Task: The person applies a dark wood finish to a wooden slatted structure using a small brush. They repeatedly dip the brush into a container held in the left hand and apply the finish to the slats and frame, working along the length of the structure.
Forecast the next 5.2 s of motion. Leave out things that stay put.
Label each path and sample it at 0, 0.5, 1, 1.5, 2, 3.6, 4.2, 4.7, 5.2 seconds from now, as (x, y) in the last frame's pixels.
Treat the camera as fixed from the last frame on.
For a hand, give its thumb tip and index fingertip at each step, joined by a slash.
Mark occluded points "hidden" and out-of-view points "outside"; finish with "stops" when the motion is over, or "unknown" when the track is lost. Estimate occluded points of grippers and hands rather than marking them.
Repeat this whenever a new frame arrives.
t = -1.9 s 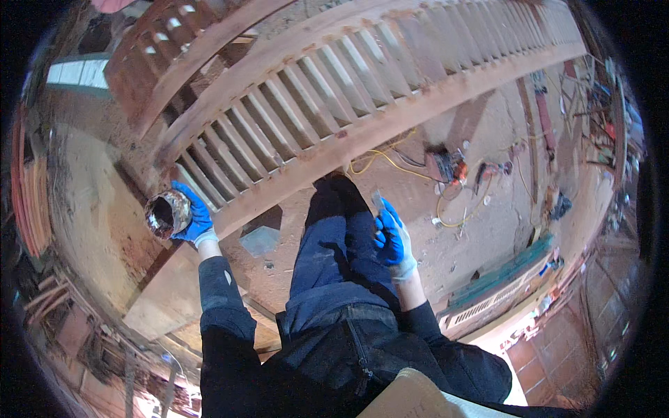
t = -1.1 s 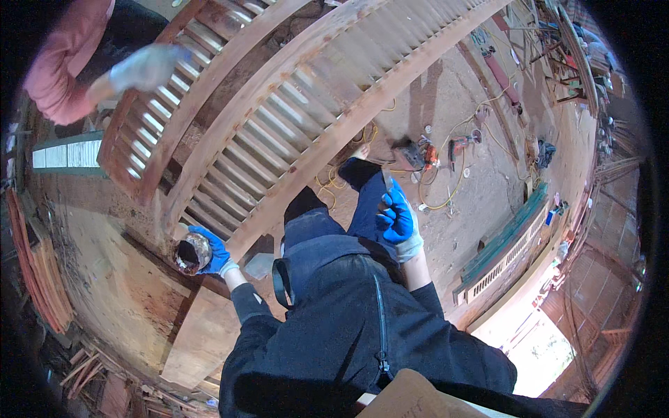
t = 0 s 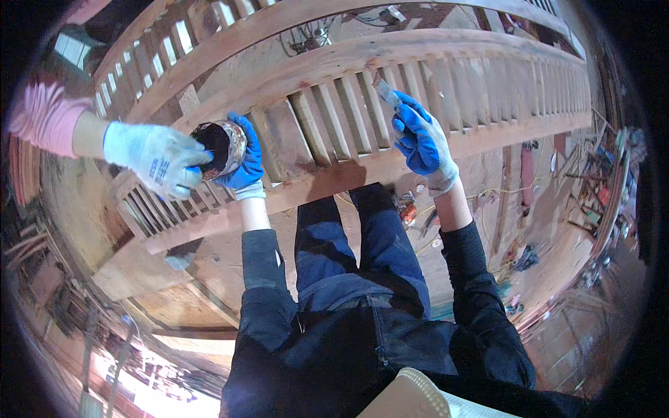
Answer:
stained round container of dark finish: (218, 148) (221, 153) (215, 149) (214, 138) (268, 150) (357, 137) (265, 102) (229, 158) (215, 156)
small flat metal applicator blade: (387, 93) (354, 62) (361, 86) (365, 171) (262, 188) (381, 133) (424, 143) (365, 64) (339, 58)
left hand: (200, 158)/(216, 122) (207, 152)/(221, 122) (199, 152)/(217, 120) (196, 145)/(211, 122) (195, 170)/(240, 116) (456, 134)/(463, 120) (218, 104)/(269, 76) (213, 153)/(218, 130) (205, 149)/(206, 131)
right hand: (404, 106)/(392, 95) (370, 74)/(366, 63) (361, 80)/(348, 88) (380, 183)/(359, 172) (316, 208)/(308, 183) (394, 144)/(387, 150) (443, 170)/(425, 155) (390, 74)/(377, 62) (375, 76)/(349, 57)

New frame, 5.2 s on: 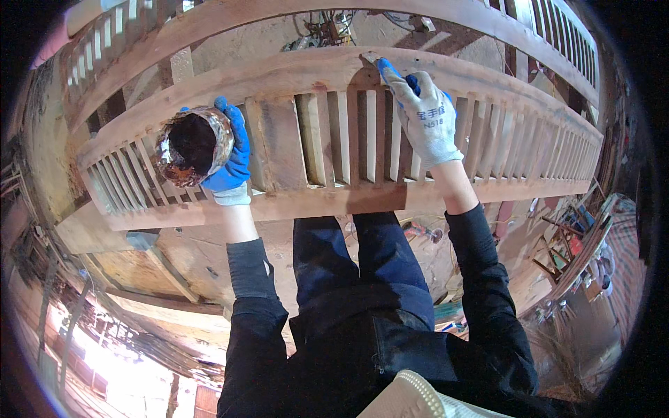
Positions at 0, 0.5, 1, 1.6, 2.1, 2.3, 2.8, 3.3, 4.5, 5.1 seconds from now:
small flat metal applicator blade: (371, 63) (369, 67) (376, 58) (370, 65) (426, 66) (441, 75) (417, 69) (418, 64) (427, 60) (414, 75)
left hand: (183, 135)/(188, 112) (182, 140)/(188, 113) (181, 141)/(190, 112) (179, 143)/(189, 112) (181, 144)/(194, 109) (180, 144)/(191, 110) (182, 138)/(200, 105) stops
right hand: (405, 97)/(384, 67) (404, 96)/(384, 68) (407, 95)/(386, 64) (410, 92)/(386, 64) (451, 98)/(442, 70) (459, 108)/(455, 81) (441, 109)/(428, 77) (437, 108)/(429, 72) (453, 101)/(437, 70) (446, 109)/(431, 78)

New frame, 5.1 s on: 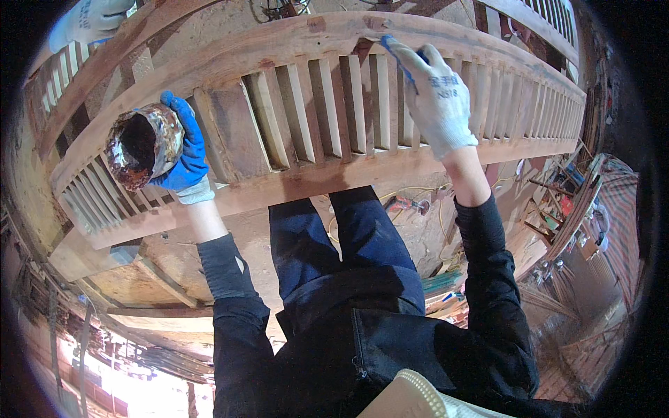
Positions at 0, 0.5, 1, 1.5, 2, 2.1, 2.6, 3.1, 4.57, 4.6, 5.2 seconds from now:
small flat metal applicator blade: (373, 39) (381, 42) (389, 40) (389, 52) (385, 38) (383, 42) (381, 41) (382, 27) (405, 57) (400, 55) (340, 45)
right hand: (413, 71)/(392, 39) (403, 87)/(390, 62) (414, 87)/(401, 50) (417, 89)/(402, 56) (412, 82)/(396, 50) (408, 88)/(393, 56) (411, 86)/(391, 55) (422, 65)/(397, 32) (440, 95)/(425, 60) (433, 94)/(417, 57) (368, 91)/(351, 64)

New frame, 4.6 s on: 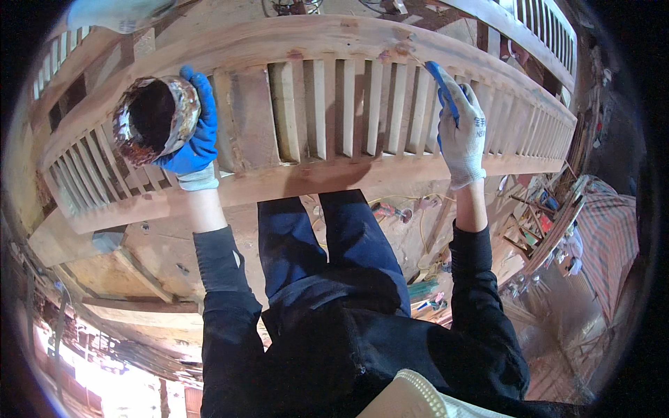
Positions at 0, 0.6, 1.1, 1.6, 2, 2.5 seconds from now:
stained round container of dark finish: (156, 119) (158, 111) (167, 108) (165, 108) (160, 111) (158, 112)
small flat metal applicator blade: (417, 63) (359, 44) (356, 48) (376, 52) (364, 39) (351, 41)
left hand: (138, 127)/(163, 80) (138, 121)/(166, 72) (138, 123)/(175, 69) (139, 124)/(176, 70) (137, 124)/(167, 73) (135, 126)/(167, 73)
right hand: (442, 102)/(433, 67) (379, 92)/(367, 64) (386, 89)/(369, 62) (408, 88)/(387, 57) (404, 76)/(378, 44) (401, 75)/(368, 45)

